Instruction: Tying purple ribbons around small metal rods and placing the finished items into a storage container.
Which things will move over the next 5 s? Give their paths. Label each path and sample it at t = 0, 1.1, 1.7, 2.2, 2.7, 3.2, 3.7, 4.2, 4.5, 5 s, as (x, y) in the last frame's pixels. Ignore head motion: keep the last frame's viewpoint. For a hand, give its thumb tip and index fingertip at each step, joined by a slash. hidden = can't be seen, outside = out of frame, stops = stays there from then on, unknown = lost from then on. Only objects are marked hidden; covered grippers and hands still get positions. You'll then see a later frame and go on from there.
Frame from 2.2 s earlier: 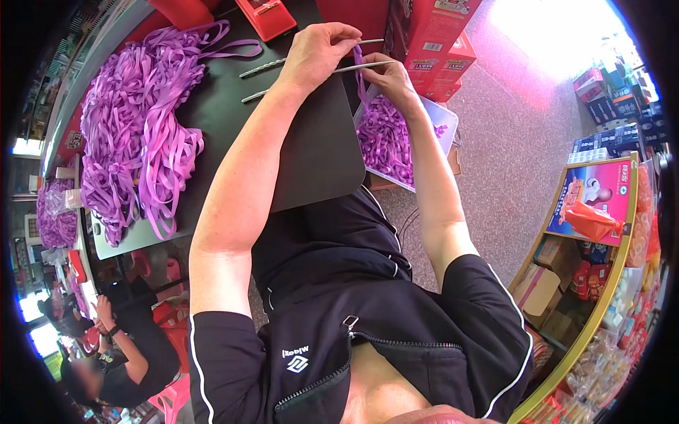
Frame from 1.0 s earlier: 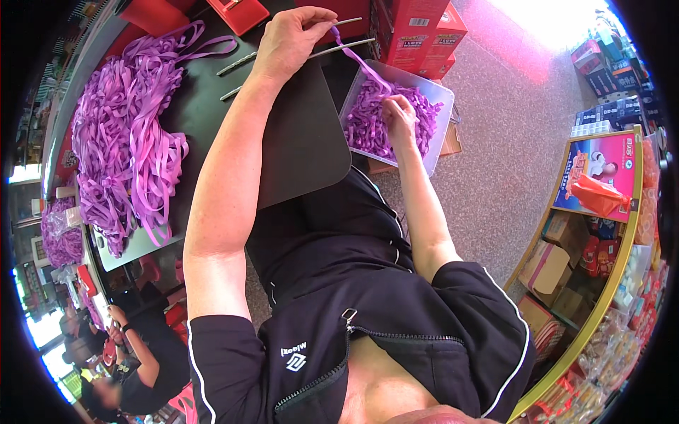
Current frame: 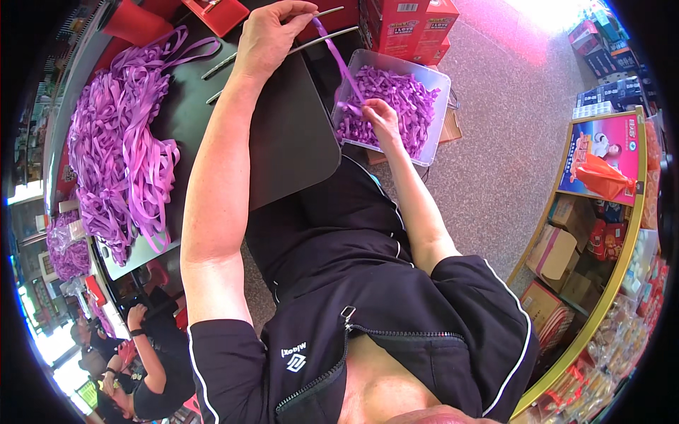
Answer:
purple ribbon: (344, 68) (332, 66) (330, 71) (339, 74) (355, 104) (371, 93) outside outside (319, 6) (344, 46)
left hand: (311, 16)/(313, 10) (312, 17)/(314, 9) (310, 16)/(312, 9) (306, 17)/(310, 11) (324, 20)/(319, 12) (329, 19)/(324, 13) (329, 19)/(327, 14) (311, 24)/(314, 16) (310, 25)/(308, 14) (312, 23)/(316, 16)
right hand: (363, 107)/(362, 104) (353, 89)/(353, 89) (350, 112)/(354, 108) (365, 135)/(361, 133) (394, 193)/(385, 186) (442, 228)/(400, 192) unknown

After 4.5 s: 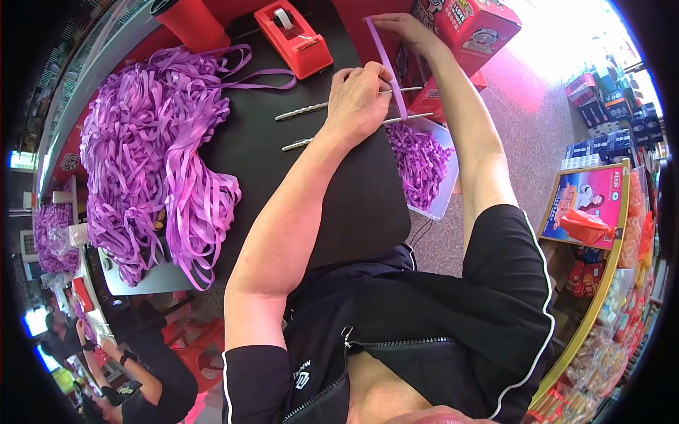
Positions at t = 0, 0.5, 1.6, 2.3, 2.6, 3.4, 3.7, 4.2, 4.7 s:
purple ribbon: (387, 66) (400, 110) (414, 86) (404, 99) (401, 102) (402, 107) (402, 105) (403, 110) (410, 107)
left hand: (389, 92)/(386, 77) (390, 89)/(394, 83) (391, 87)/(393, 74) (392, 89)/(384, 70) (391, 89)/(391, 78) (393, 103)/(390, 99) (387, 73)/(390, 92) (345, 80)/(384, 79) (354, 76)/(395, 74)
right hand: (376, 23)/(367, 21) (400, 157)/(396, 152) (435, 56)/(416, 49) (400, 94)/(390, 94) (413, 129)/(400, 128) (415, 118)/(401, 122) (422, 106)/(401, 116) (436, 135)/(418, 128) (355, 6)/(354, 8)

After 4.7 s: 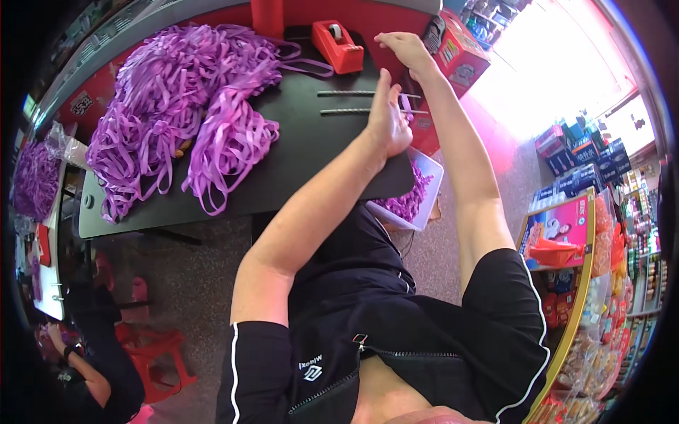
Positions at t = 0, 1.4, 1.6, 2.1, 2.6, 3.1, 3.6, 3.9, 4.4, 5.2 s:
left hand: (376, 72)/(395, 87) (372, 70)/(406, 78) (369, 70)/(403, 78) (368, 70)/(408, 78) (364, 72)/(388, 92) (364, 72)/(393, 99) (376, 65)/(397, 107) (377, 71)/(398, 112) stops
right hand: (378, 35)/(375, 38) (355, 52)/(353, 62) (353, 51)/(351, 60) (351, 53)/(352, 60) (414, 78)/(396, 78) (412, 111)/(398, 100) (409, 109)/(397, 104) (410, 112)/(396, 104) (416, 121)/(415, 109) (417, 95)/(405, 111)

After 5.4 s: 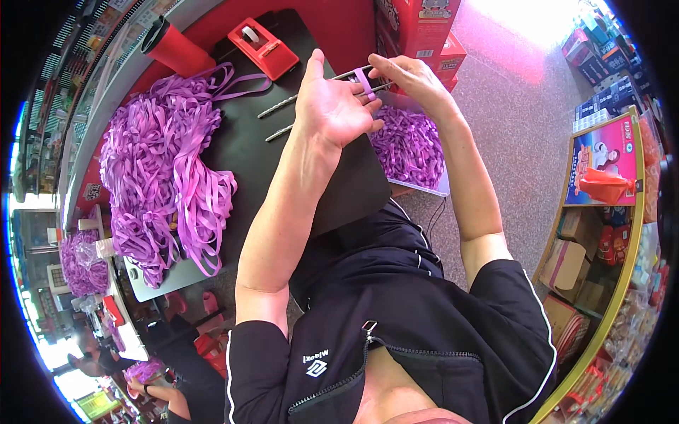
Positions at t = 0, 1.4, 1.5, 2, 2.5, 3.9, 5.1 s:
left hand: (319, 52)/(373, 87) (320, 50)/(374, 86) (320, 51)/(375, 87) (316, 53)/(369, 89) (313, 55)/(348, 83) (320, 57)/(362, 73) (344, 129)/(307, 85)
right hand: (374, 63)/(376, 74) (371, 71)/(387, 78) (376, 72)/(387, 77) (374, 83)/(369, 87) (358, 89)/(349, 90) (375, 73)/(386, 77) (366, 65)/(361, 69)

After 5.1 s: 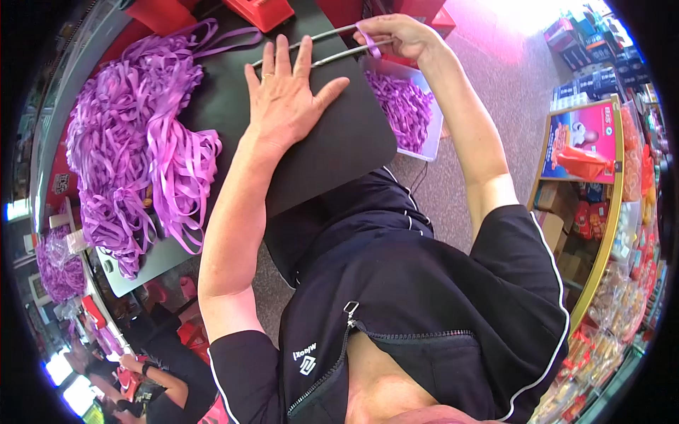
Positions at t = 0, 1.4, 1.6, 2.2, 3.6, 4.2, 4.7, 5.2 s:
purple ribbon: hidden hidden hidden (152, 85) (385, 118) (497, 151) (460, 130) (443, 113)
left hand: (343, 83)/(303, 36) (309, 237)/(310, 221) (301, 227)/(300, 216) (303, 236)/(302, 226) (291, 99)/(309, 88) (103, 126)/(111, 106) (453, 97)/(446, 75) (462, 64)/(456, 65)
right hand: (363, 23)/(356, 27) (394, 3)/outside (187, 52)/(187, 42) (152, 83)/(155, 74) (549, 119)/(531, 141) (525, 120)/(513, 112) (456, 103)/(439, 109) (483, 110)/(470, 109)

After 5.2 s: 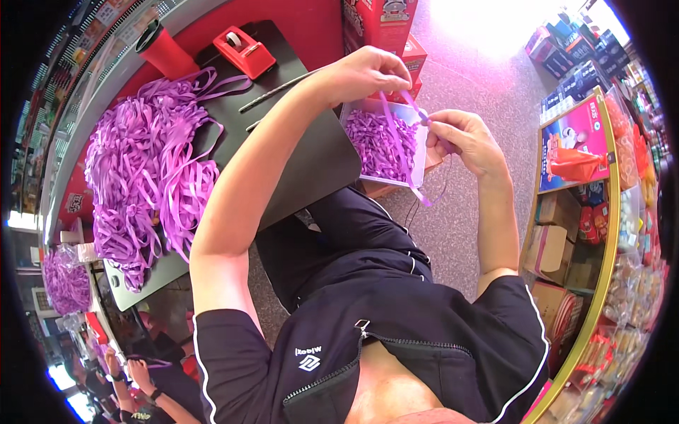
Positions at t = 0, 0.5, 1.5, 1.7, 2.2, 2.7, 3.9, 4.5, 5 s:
purple ribbon: (401, 132) (341, 65) (334, 80) (335, 79) (337, 92) (337, 108) (344, 109) (334, 113) (336, 116)
left hand: (409, 85)/(407, 88) (328, 52)/(326, 50) (324, 68)/(325, 65) stops
right hand: (436, 122)/(427, 125) (357, 74)/(350, 76) (344, 80)/(333, 81) (343, 75)/(333, 76) (338, 106)/(335, 107) (345, 145)/(347, 143) (362, 140)/(357, 140) (348, 153)/(348, 149) (356, 167)/(351, 162)

